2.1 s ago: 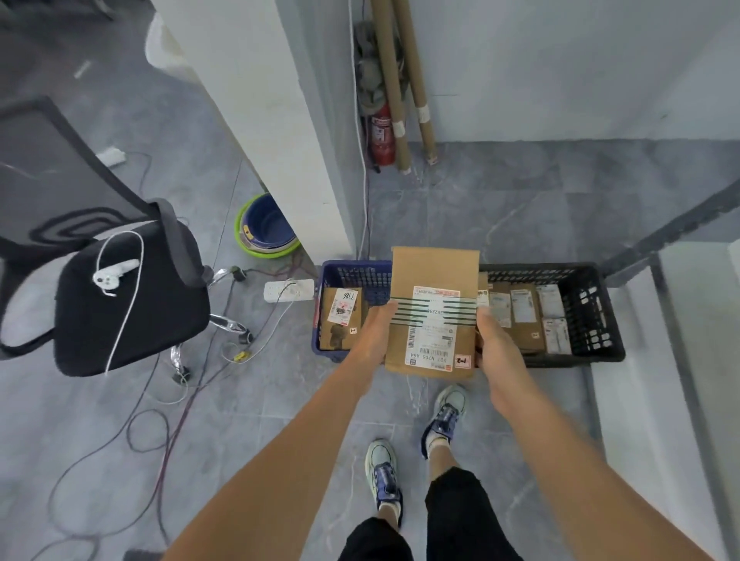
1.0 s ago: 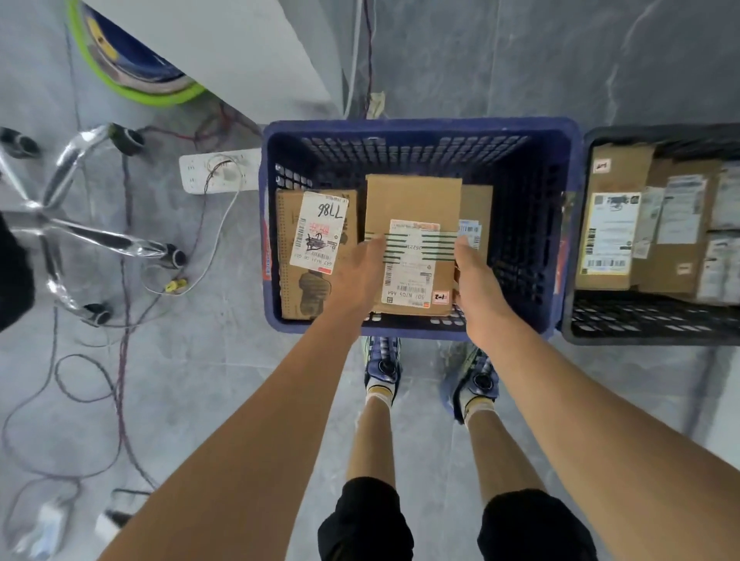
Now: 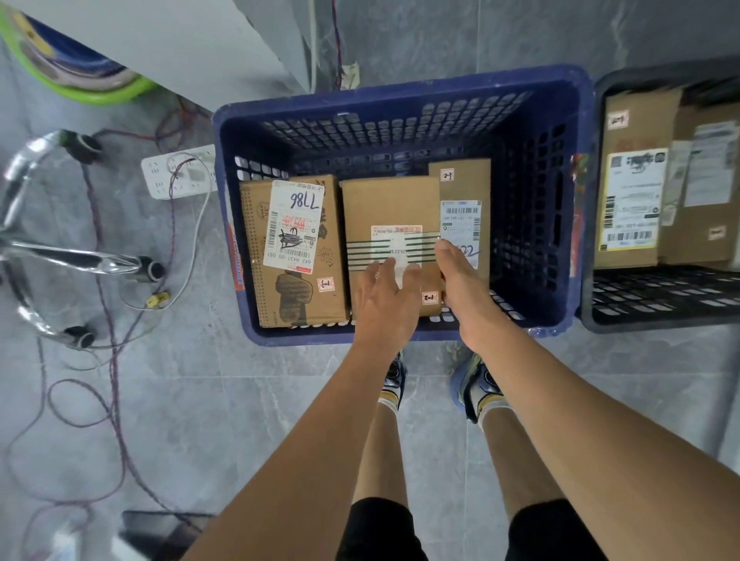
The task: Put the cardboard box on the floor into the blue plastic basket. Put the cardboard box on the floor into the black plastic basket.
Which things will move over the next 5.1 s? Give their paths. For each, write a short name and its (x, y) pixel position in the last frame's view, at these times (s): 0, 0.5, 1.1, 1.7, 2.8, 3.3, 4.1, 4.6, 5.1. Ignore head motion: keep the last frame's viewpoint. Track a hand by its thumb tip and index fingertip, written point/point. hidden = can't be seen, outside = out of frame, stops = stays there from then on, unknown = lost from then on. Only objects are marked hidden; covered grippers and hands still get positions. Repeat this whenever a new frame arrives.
left hand: (415, 262)/(394, 251) (439, 278)/(419, 263) (418, 279)/(393, 262) (403, 281)/(379, 267) unknown

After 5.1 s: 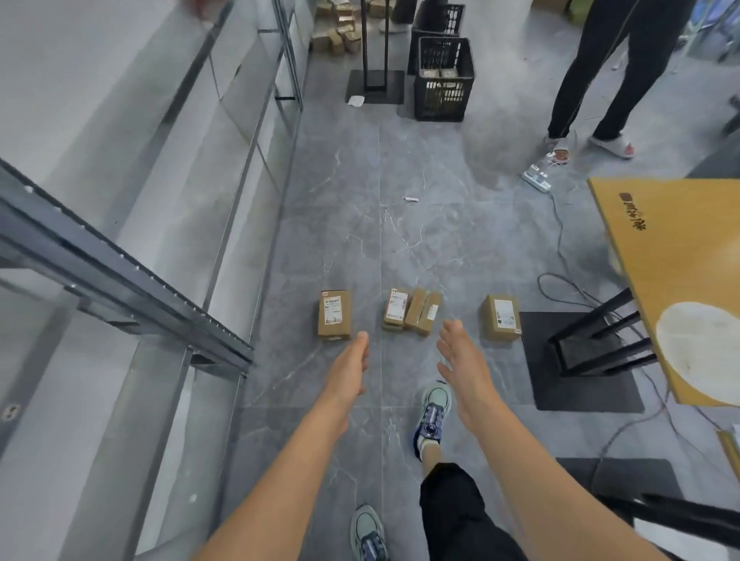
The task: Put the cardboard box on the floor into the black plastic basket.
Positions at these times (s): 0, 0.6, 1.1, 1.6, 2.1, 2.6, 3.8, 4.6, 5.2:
small narrow cardboard box with white label: (397, 309) (397, 309) (397, 309) (398, 307) (394, 296) (381, 217) outside hidden hidden
left hand: (363, 334)/(366, 339) (399, 265)/(396, 282) (395, 278)/(396, 288) (389, 292)/(394, 301) (384, 280)/(393, 288) (374, 199)/(373, 213) unknown
right hand: (455, 322)/(447, 321) (456, 254)/(451, 266) (424, 280)/(422, 291) (411, 294)/(402, 298) (405, 281)/(395, 288) (396, 198)/(384, 210) outside unknown

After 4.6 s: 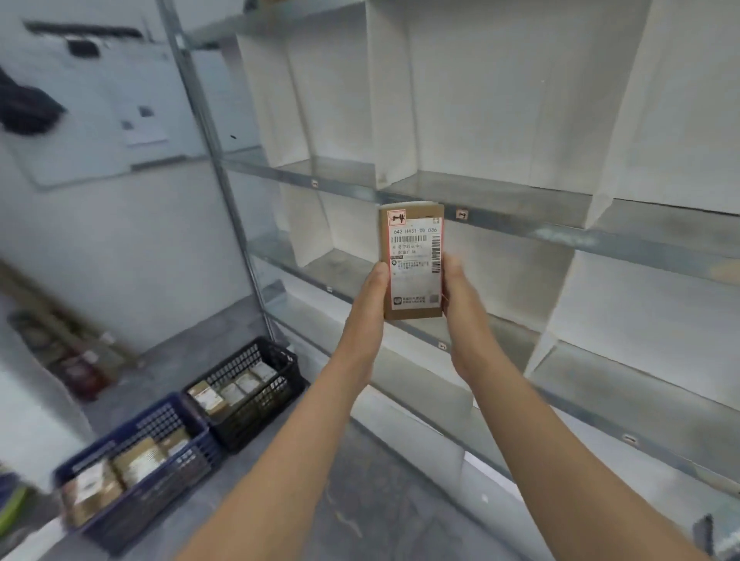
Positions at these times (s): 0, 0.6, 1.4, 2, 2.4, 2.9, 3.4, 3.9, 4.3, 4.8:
small narrow cardboard box with white label: (413, 260) (256, 280) (186, 272) (186, 294) (184, 315) (205, 353) (210, 376) (208, 372) stops
left hand: (383, 261)/(413, 257) (227, 285)/(251, 278) (155, 272)/(174, 272) (168, 296)/(180, 295) (169, 316)/(180, 315) (194, 348)/(207, 361) (205, 372)/(209, 384) (207, 367)/(213, 380) (185, 331)/(186, 339) (151, 229)/(154, 238)
right hand: (453, 251)/(419, 253) (288, 269)/(264, 274) (209, 263)/(193, 273) (203, 288)/(194, 297) (201, 307)/(196, 316) (216, 346)/(210, 354) (218, 368)/(213, 375) (218, 366)/(214, 375) (205, 318)/(209, 327) (176, 220)/(182, 229)

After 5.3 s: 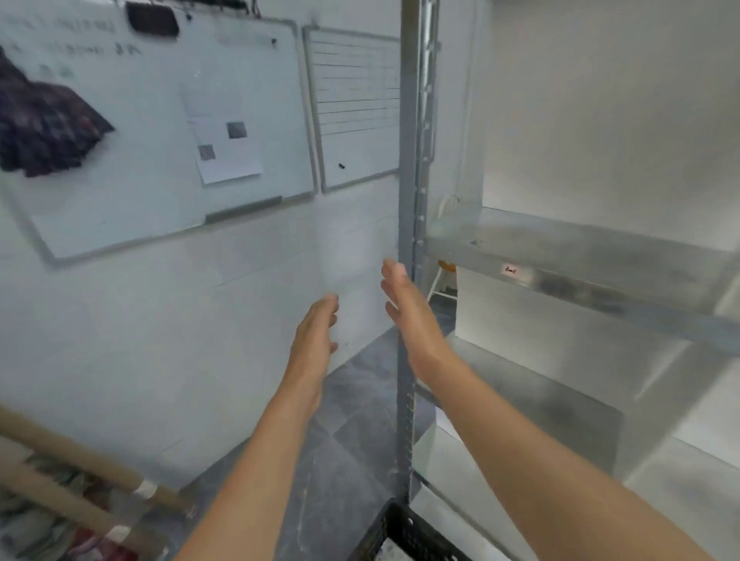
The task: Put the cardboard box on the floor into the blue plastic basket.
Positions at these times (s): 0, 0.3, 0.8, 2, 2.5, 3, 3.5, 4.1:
left hand: (328, 295)/(339, 292) (447, 270)/(466, 273) outside unknown
right hand: (394, 264)/(384, 257) (533, 253)/(515, 246) outside unknown

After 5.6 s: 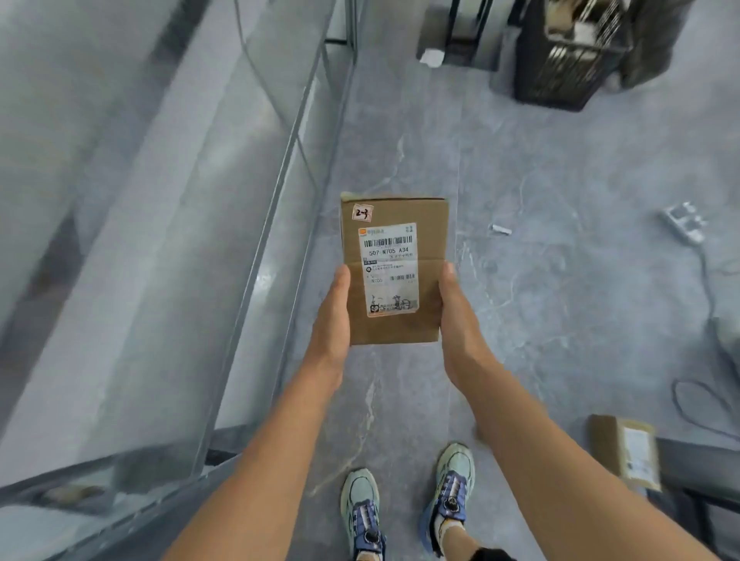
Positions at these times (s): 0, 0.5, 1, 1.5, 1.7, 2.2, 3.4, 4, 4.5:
brown cardboard box with orange-logo label: (394, 270) outside hidden hidden hidden hidden hidden hidden hidden

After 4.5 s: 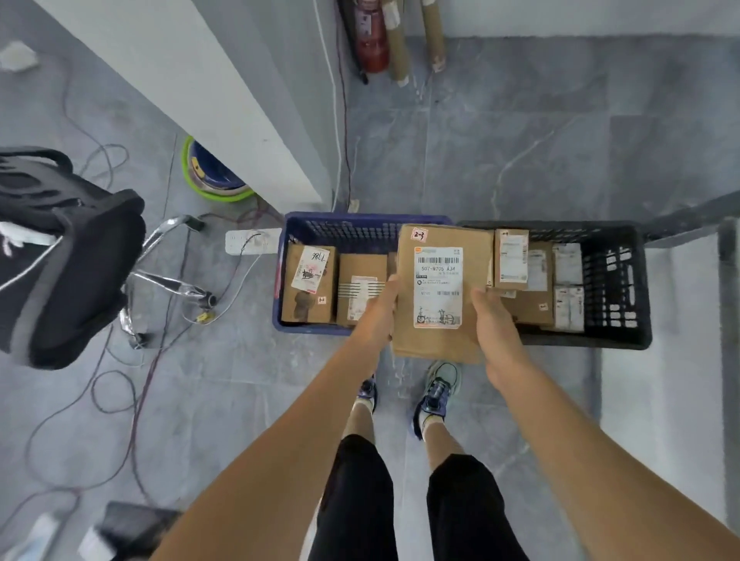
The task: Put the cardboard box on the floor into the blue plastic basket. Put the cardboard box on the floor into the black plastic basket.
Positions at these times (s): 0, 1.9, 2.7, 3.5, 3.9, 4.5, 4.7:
brown cardboard box with orange-logo label: (443, 293) (411, 287) (483, 266) hidden hidden hidden hidden
left hand: (396, 278)/(414, 292) (404, 295)/(404, 304) (571, 67)/(518, 117) unknown
right hand: (479, 285)/(477, 283) (426, 283)/(436, 285) (672, 113)/(644, 115) unknown

